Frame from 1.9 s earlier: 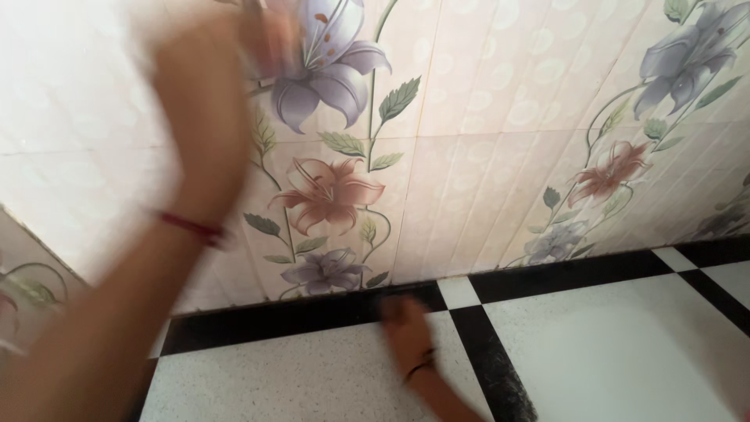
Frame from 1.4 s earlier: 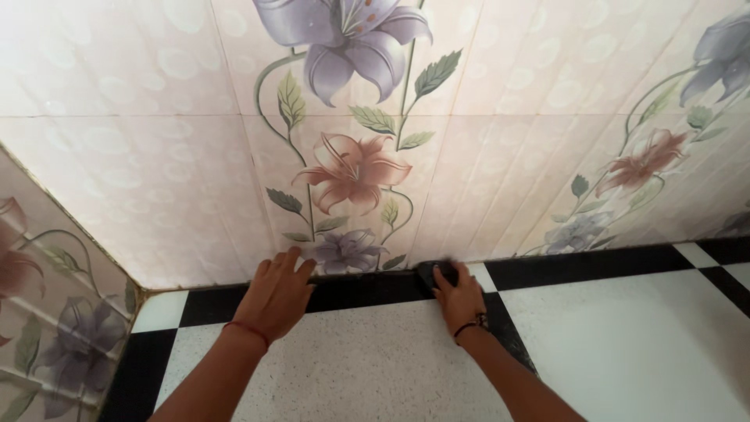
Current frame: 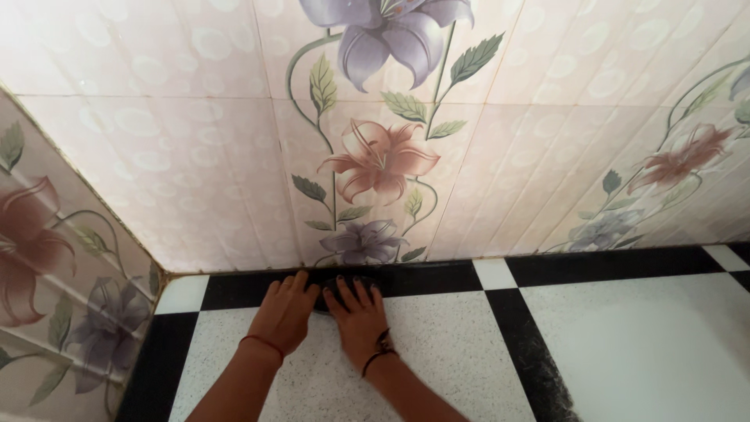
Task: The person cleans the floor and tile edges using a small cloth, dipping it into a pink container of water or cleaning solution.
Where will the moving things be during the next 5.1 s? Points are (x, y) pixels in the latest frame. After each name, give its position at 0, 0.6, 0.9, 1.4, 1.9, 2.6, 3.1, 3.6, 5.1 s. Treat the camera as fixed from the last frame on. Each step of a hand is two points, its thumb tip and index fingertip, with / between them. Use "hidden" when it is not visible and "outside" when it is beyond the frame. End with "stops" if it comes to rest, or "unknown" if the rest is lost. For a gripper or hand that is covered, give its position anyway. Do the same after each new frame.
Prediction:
small dark gray cloth: (347, 292) (493, 279) (347, 298) (491, 275) (524, 276) (473, 281) (467, 290) (512, 295) (379, 306)
left hand: (298, 306)/(310, 294) (285, 315)/(299, 299) (305, 303)/(314, 291) (303, 312)/(314, 293) (326, 323)/(340, 305) (286, 331)/(304, 298) (311, 327)/(329, 290) (321, 331)/(353, 287) (296, 329)/(322, 287)
right hand: (346, 315)/(328, 291) (496, 296)/(494, 278) (348, 325)/(333, 301) (494, 285)/(483, 267) (521, 292)/(517, 267) (469, 291)/(458, 275) (465, 311)/(454, 290) (511, 311)/(505, 296) (392, 329)/(375, 308)

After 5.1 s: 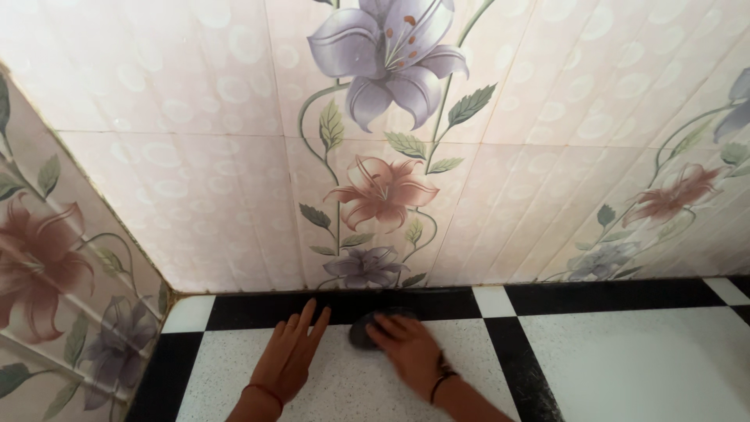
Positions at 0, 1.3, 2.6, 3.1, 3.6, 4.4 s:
small dark gray cloth: (377, 328) (399, 327) (395, 308) (418, 308) (462, 295) (478, 296)
left hand: (296, 349)/(323, 308) (297, 361)/(323, 320) (289, 373)/(312, 329) (292, 372)/(313, 327) (316, 356)/(330, 321) (345, 350)/(357, 312)
right hand: (390, 351)/(374, 330) (407, 340)/(401, 335) (410, 336)/(387, 308) (416, 329)/(410, 304) (466, 313)/(465, 293) (507, 318)/(478, 289)

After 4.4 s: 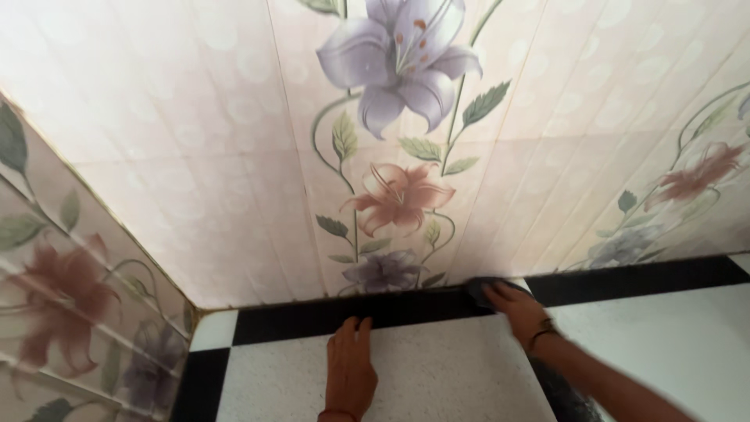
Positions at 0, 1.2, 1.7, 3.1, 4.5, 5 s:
small dark gray cloth: (486, 292) (486, 299) (510, 294) (498, 292) (518, 287) (441, 293)
left hand: (355, 360)/(364, 320) (403, 354)/(381, 316) (386, 391)/(361, 318) (414, 387)/(410, 319) (408, 379)/(407, 312) (436, 325)/(427, 293)
right hand: (518, 313)/(486, 285) (487, 324)/(482, 289) (490, 317)/(494, 297) (511, 307)/(492, 289) (509, 322)/(506, 285) (459, 322)/(448, 293)

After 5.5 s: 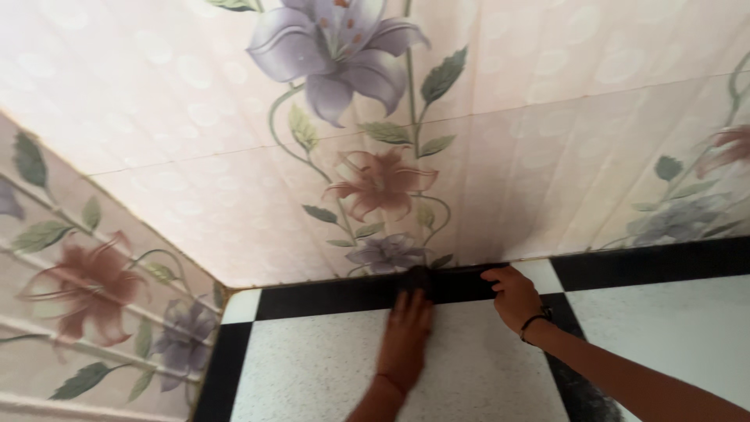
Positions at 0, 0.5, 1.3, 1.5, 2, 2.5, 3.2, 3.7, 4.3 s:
small dark gray cloth: (416, 284) (370, 302) (301, 302) (336, 304) (285, 303) (305, 305) (274, 321) (280, 315) (288, 297)
left hand: (419, 335)/(427, 304) (372, 358)/(383, 318) (316, 337)/(313, 291) (338, 341)/(350, 302) (308, 338)/(302, 297) (308, 348)/(314, 307) (282, 355)/(286, 313) (287, 343)/(291, 309) (301, 326)/(303, 291)
right hand: (504, 295)/(485, 280) (432, 324)/(407, 307) (448, 324)/(418, 303) (448, 328)/(418, 309) (444, 333)/(413, 312) (447, 331)/(417, 315) (433, 311)/(401, 297) (422, 316)/(389, 303) (426, 329)/(393, 315)

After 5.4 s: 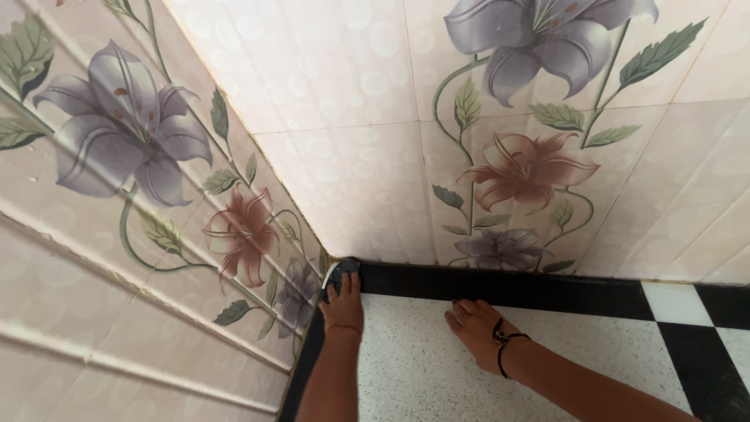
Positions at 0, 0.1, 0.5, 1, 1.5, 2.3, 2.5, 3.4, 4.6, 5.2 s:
small dark gray cloth: (343, 275) (348, 275) (325, 280) (334, 288) (379, 297) (434, 308) (338, 320) (351, 323) (361, 300) (505, 290)
left hand: (354, 304)/(353, 272) (356, 308)/(357, 273) (334, 308)/(333, 276) (339, 324)/(343, 286) (367, 338)/(389, 301) (419, 349)/(441, 317) (342, 354)/(358, 322) (349, 363)/(360, 324) (359, 335)/(369, 297) (529, 330)/(517, 298)
right hand: (483, 342)/(450, 314) (483, 343)/(450, 313) (479, 345)/(445, 313) (482, 349)/(448, 318) (501, 341)/(445, 312) (553, 337)/(511, 313) (573, 343)/(525, 323) (510, 334)/(458, 321) (566, 334)/(528, 317) (613, 332)/(574, 307)

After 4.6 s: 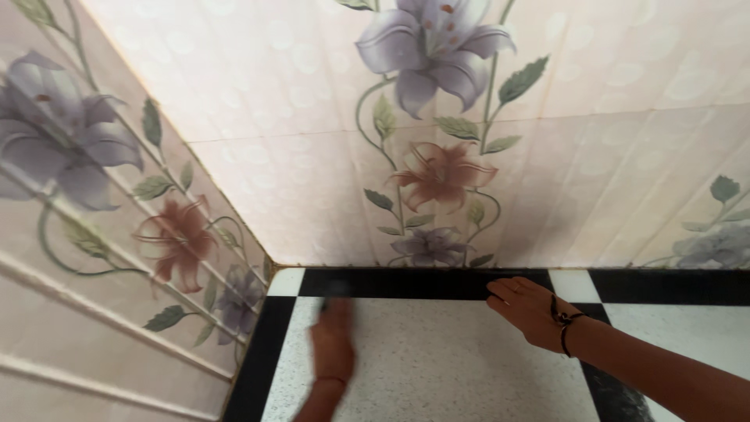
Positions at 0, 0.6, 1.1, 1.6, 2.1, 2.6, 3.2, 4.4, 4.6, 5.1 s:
small dark gray cloth: (336, 297) (474, 279) (437, 290) (403, 298) (370, 283) (484, 289) (454, 315) (628, 292) (597, 291) (676, 314)
left hand: (335, 331)/(343, 293) (497, 315)/(485, 286) (428, 332)/(445, 298) (403, 331)/(414, 302) (363, 325)/(379, 286) (485, 327)/(490, 293) (397, 312)/(401, 289) (423, 313)/(433, 291) (424, 316)/(436, 294) (424, 319)/(438, 296)
right hand: (530, 316)/(495, 303) (570, 311)/(536, 290) (573, 316)/(538, 290) (554, 313)/(516, 294) (553, 320)/(518, 297) (548, 318)/(521, 296) (454, 358)/(440, 324) (629, 339)/(618, 311) (589, 337)/(580, 311) (655, 336)/(661, 332)

